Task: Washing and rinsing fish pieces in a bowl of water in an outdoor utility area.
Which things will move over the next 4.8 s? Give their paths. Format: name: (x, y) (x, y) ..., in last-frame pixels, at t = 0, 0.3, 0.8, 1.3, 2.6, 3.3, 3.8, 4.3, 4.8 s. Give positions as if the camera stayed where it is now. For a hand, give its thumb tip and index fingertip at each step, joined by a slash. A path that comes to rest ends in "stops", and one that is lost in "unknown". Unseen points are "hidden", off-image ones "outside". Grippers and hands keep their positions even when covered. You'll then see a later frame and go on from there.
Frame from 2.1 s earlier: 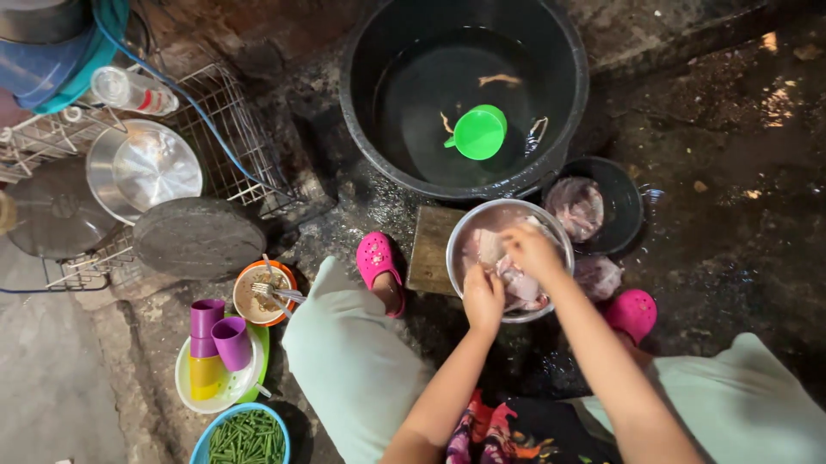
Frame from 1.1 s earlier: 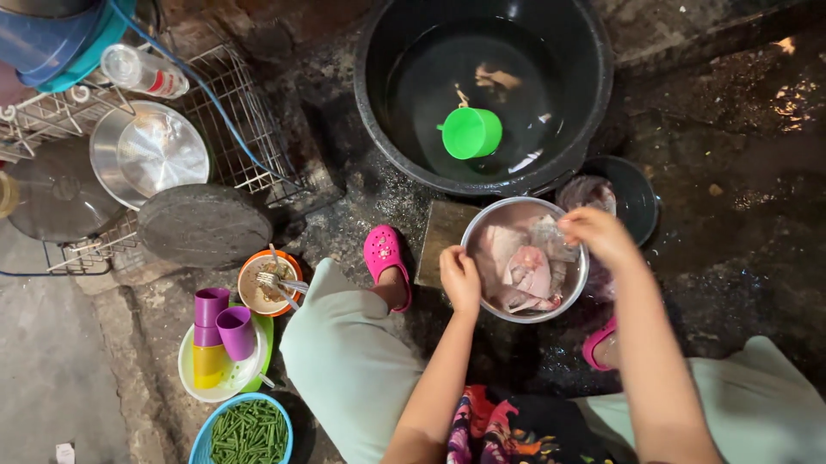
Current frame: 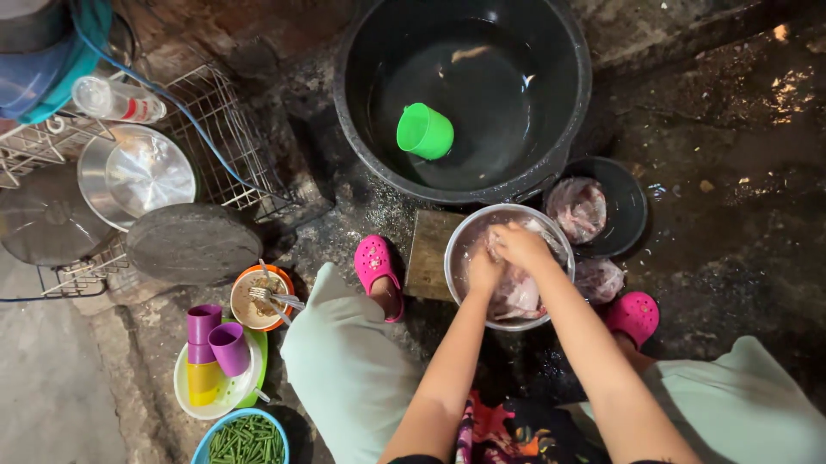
raw fish pieces: (514, 271) (512, 265) (514, 254) (515, 253) (512, 257) (514, 254) (517, 254) (518, 252) (517, 258)
left hand: (500, 251)/(484, 233) (503, 253)/(488, 229) (508, 257)/(505, 232) (512, 260)/(513, 237) (507, 267)/(498, 251) (511, 267)/(506, 247) (514, 264)/(514, 247) (518, 250)/(514, 249) (490, 241)/(469, 225)
right hand: (495, 245)/(494, 226) (493, 248)/(503, 228) (505, 246)/(512, 242) (525, 244)/(525, 243) (500, 256)/(503, 247) (517, 250)/(512, 250) (531, 240)/(532, 233) (529, 238)/(535, 235) (607, 221)/(607, 235)

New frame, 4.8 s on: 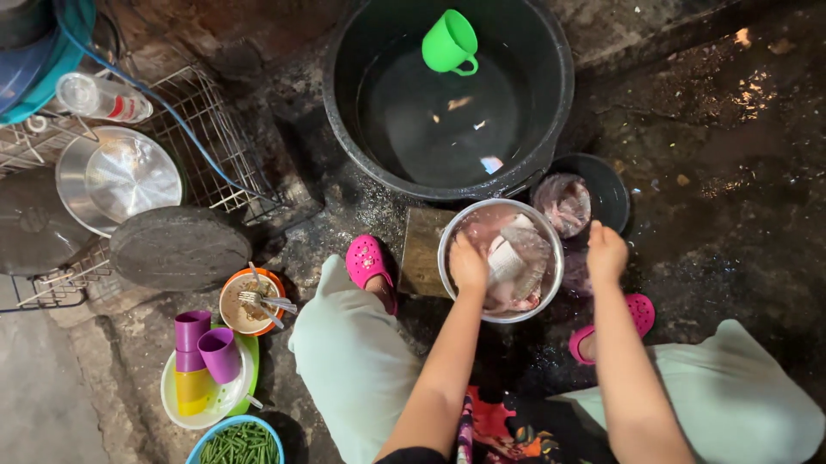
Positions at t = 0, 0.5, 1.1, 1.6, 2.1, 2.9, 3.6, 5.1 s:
raw fish pieces: (507, 262) (504, 272) (499, 273) (501, 263) (496, 255) (496, 253) (496, 259) (501, 279)
left hand: (480, 245)/(460, 229) (476, 234)/(470, 237) (494, 243)/(486, 230) (471, 228)/(472, 229) (478, 226)/(474, 228) (476, 224)/(473, 229) (457, 221)/(454, 224) (490, 266)/(484, 239)
right hand: (592, 225)/(592, 238) (578, 231)/(568, 230) (501, 252)/(515, 226) (513, 239)/(514, 236) (495, 259)/(497, 256) (498, 258)/(501, 253) (586, 233)/(580, 232) (515, 267)/(509, 253)

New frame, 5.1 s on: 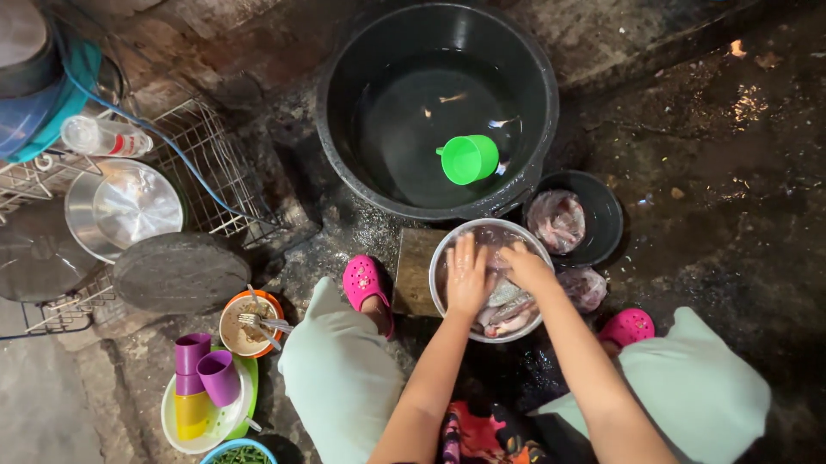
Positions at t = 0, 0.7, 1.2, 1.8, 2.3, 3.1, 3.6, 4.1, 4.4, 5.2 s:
raw fish pieces: (498, 286) (499, 277) (496, 276) (496, 278) (496, 278) (485, 267) (482, 267) (487, 257) (488, 260) (486, 268)
left hand: (486, 274)/(479, 249) (490, 273)/(488, 261) (495, 272)/(485, 264) (496, 276)/(487, 261) (490, 275)/(484, 264) (496, 290)/(484, 254) (478, 287)/(487, 266) (487, 277)/(474, 268) (484, 274)/(474, 259) (469, 256)/(458, 251)
right hand: (512, 274)/(506, 261) (504, 257)/(496, 253) (508, 253)/(502, 246) (505, 260)/(499, 256) (503, 265)/(499, 253) (498, 271)/(504, 255) (492, 255)/(497, 249) (490, 281)/(516, 261) (497, 272)/(514, 243) (507, 256)/(511, 237)

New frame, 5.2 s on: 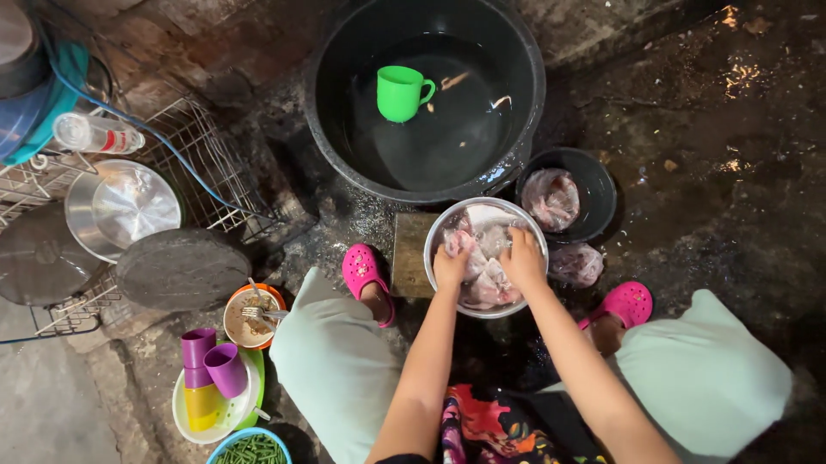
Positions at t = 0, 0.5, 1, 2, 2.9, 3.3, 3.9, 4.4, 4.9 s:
raw fish pieces: (485, 259) (486, 266) (479, 247) (479, 258) (482, 255) (484, 260) (484, 256) (482, 272) (489, 277)
left hand: (467, 248)/(457, 244) (470, 244)/(456, 247) (513, 286)/(498, 267) (491, 268)/(489, 254) (495, 266)/(493, 254) (498, 264)/(498, 267) (491, 269)/(479, 234) (447, 267)/(424, 255) (456, 288)/(459, 283)
right hand: (506, 246)/(509, 226) (487, 245)/(491, 236) (490, 240)/(500, 230) (485, 261)/(482, 254) (483, 252)/(491, 250) (504, 236)/(508, 243) (496, 263)/(511, 241) (479, 242)/(481, 217) (491, 255)/(497, 229)

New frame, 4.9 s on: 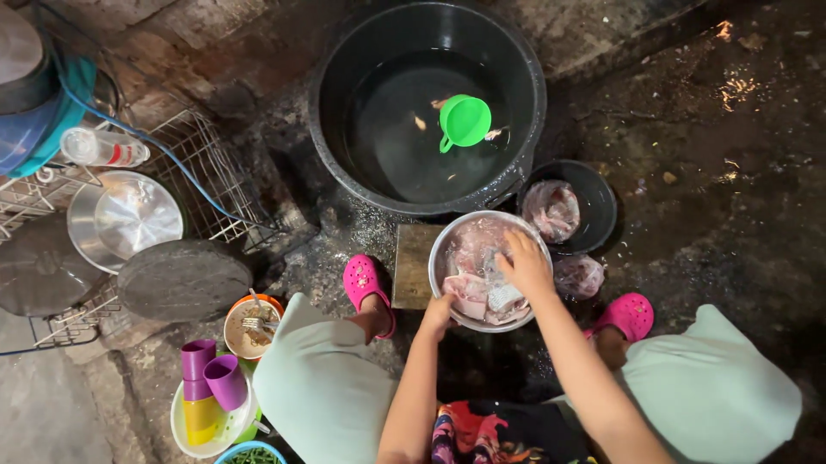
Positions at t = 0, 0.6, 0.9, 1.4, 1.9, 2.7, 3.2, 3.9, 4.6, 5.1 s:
round steel bowl: (490, 271) (488, 266) (487, 266) (490, 264) (498, 263) (508, 246) (527, 226) (559, 221) (565, 219) (579, 219)
raw fish pieces: (488, 281) (488, 260) (479, 269) (480, 270) (483, 267) (492, 251) (511, 230) (557, 210) (560, 205) hidden
left hand: (456, 292)/(459, 288) (453, 285)/(457, 284) (454, 292)/(459, 288) (461, 292)/(453, 276) (468, 288)/(459, 266) (474, 265)/(449, 243) (495, 243)/(465, 212) (526, 246)/(505, 195) (534, 240)/(519, 190) (547, 239)/(535, 189)
right hand: (490, 259)/(496, 234) (463, 277)/(457, 254) (479, 241)/(480, 216) (474, 255)/(482, 232) (475, 260)/(493, 239) (488, 241)/(497, 220) (509, 214)/(519, 197) (545, 208)/(548, 187) (548, 203)/(545, 187) (552, 205)/(548, 190)

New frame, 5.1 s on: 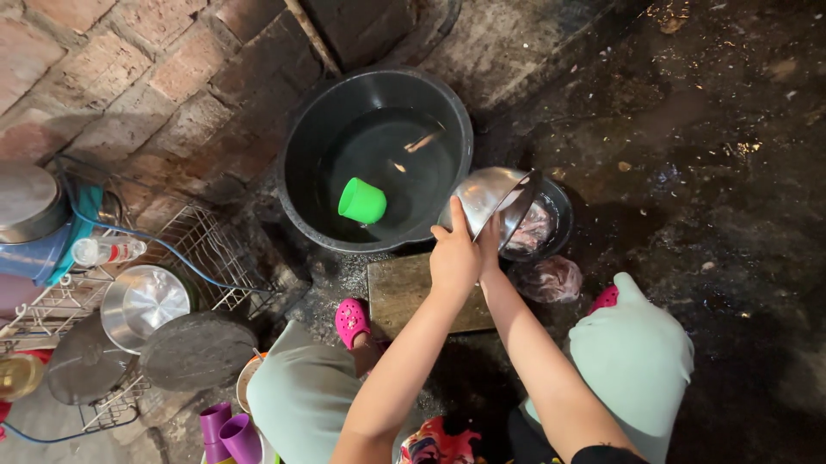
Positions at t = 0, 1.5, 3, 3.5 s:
left hand: (471, 239)/(447, 197) (494, 229)/(452, 188) (464, 236)/(455, 192) (460, 239)/(432, 200)
right hand: (483, 209)/(480, 196) (462, 217)/(469, 194) (448, 228)/(456, 197) (462, 215)/(469, 196)

